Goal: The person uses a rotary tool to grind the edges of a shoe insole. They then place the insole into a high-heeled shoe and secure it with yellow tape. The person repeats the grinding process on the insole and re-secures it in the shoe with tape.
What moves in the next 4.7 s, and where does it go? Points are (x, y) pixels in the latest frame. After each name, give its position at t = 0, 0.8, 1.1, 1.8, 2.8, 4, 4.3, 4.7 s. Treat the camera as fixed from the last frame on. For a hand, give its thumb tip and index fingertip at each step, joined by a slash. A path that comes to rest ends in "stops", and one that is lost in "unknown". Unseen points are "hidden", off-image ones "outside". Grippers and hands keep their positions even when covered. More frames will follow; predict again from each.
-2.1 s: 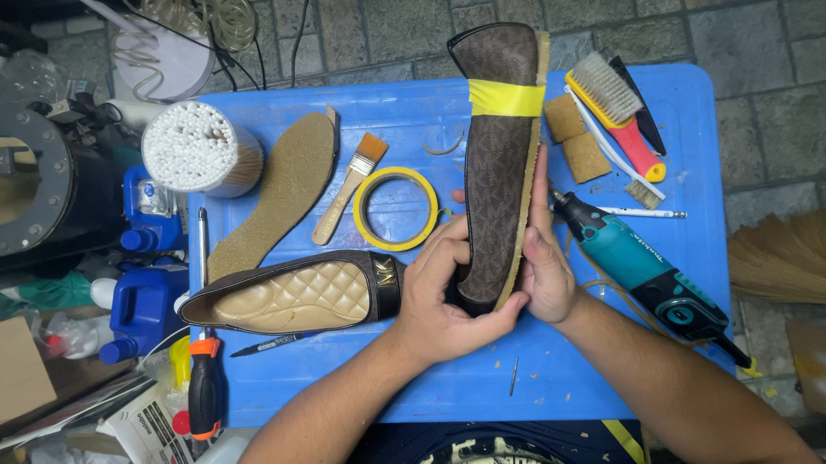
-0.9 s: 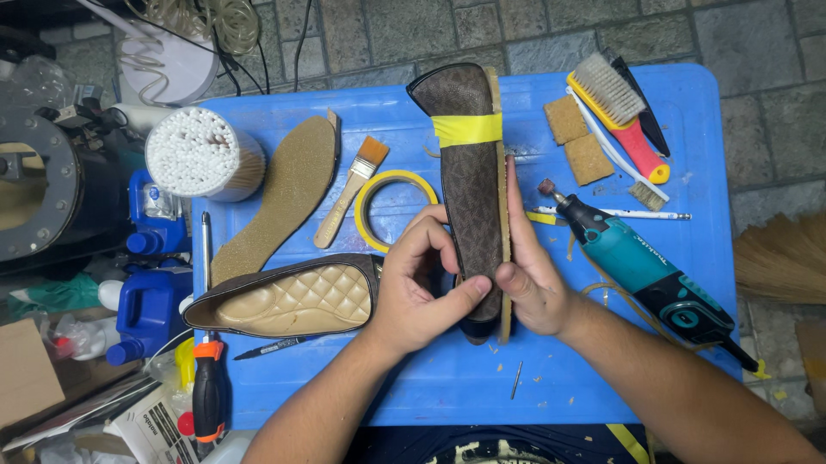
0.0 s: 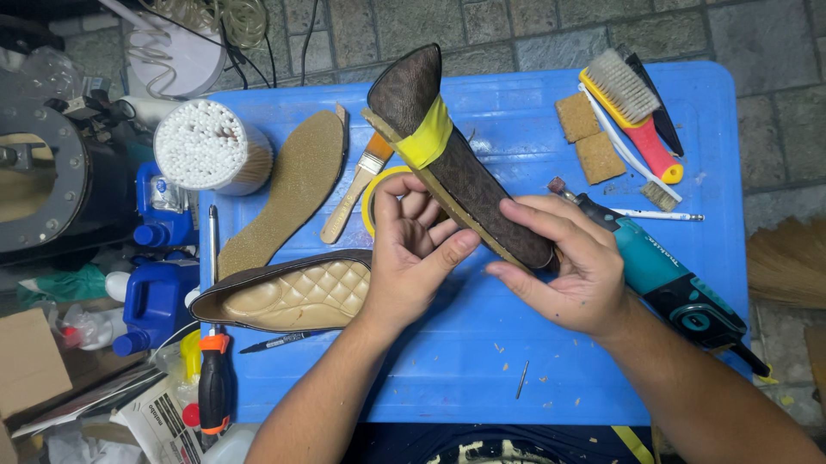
brown patterned shoe with yellow-taped sole: (460, 174) (454, 196) (446, 204) (443, 210) (425, 206) (506, 243) (493, 238) (480, 238)
left hand: (470, 238)/(430, 185) (439, 230)/(420, 203) (430, 226)/(421, 201) (428, 219)/(414, 203) (401, 216)/(404, 207) (497, 252)/(490, 230) (484, 246)/(481, 226) (477, 258)/(472, 233)
right hand: (494, 266)/(512, 205) (504, 283)/(497, 228) (491, 295)/(483, 233) (482, 291)/(480, 264) (454, 331)/(470, 224) (611, 269)/(638, 206) (521, 312)/(514, 249) (496, 327)/(504, 252)

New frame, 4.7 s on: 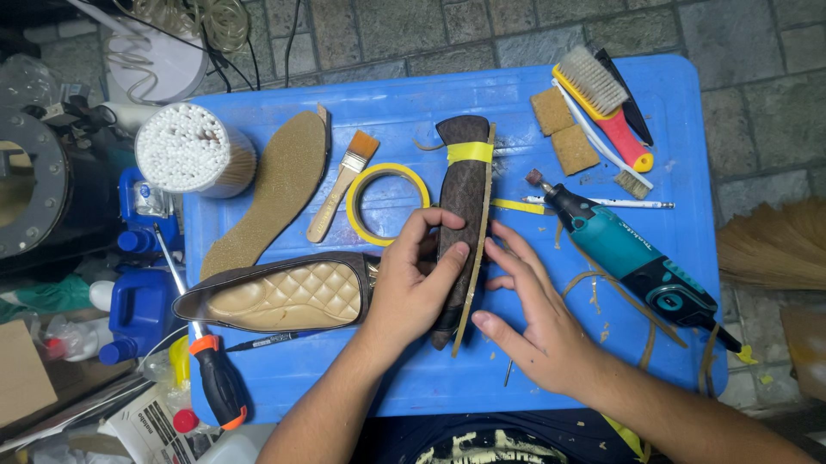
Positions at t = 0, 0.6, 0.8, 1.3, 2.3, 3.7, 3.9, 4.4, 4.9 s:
brown patterned shoe with yellow-taped sole: (463, 229) (398, 250) (385, 260) (391, 253) (399, 252) (442, 259) (448, 261) (431, 258) (460, 269)
left hand: (461, 250)/(456, 226) (439, 271)/(425, 196) (417, 284)/(422, 220) (416, 275)/(425, 227) (430, 261)/(428, 220) (412, 247)/(437, 199) (457, 256)/(443, 205) (447, 246)/(447, 209) (473, 246)/(465, 195)
right hand: (481, 316)/(487, 242) (472, 294)/(465, 261) (458, 302)/(454, 278) (455, 303)/(465, 268) (464, 287)/(466, 258) (509, 311)/(446, 259) (518, 307)/(450, 266) (515, 307)/(499, 260) (494, 368)/(490, 271)

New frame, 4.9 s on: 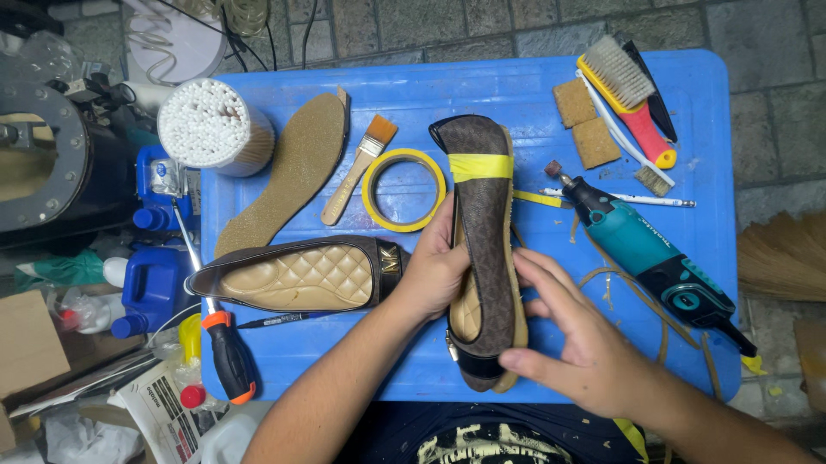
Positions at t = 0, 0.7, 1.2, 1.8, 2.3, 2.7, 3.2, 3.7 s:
brown patterned shoe with yellow-taped sole: (484, 251) (493, 235) (490, 223) (495, 217) (497, 230) stops
teal and black rotary tool: (649, 256) (649, 256) (649, 256) (649, 256) (644, 239) (676, 216) (617, 213) (689, 200)
left hand: (491, 234)/(485, 182) (462, 221)/(470, 204) (473, 228)/(484, 223) (491, 287)/(491, 249) (534, 324)/(533, 286) (621, 356)/(590, 269) (624, 327)/(610, 263) (562, 325)/(492, 259)
right hand: (508, 357)/(508, 260) (512, 325)/(508, 241) (492, 324)/(501, 232) (529, 318)/(521, 237) (612, 254)/(640, 175) (666, 197)/(646, 157) (630, 174)/(616, 140) (666, 186)/(659, 148)

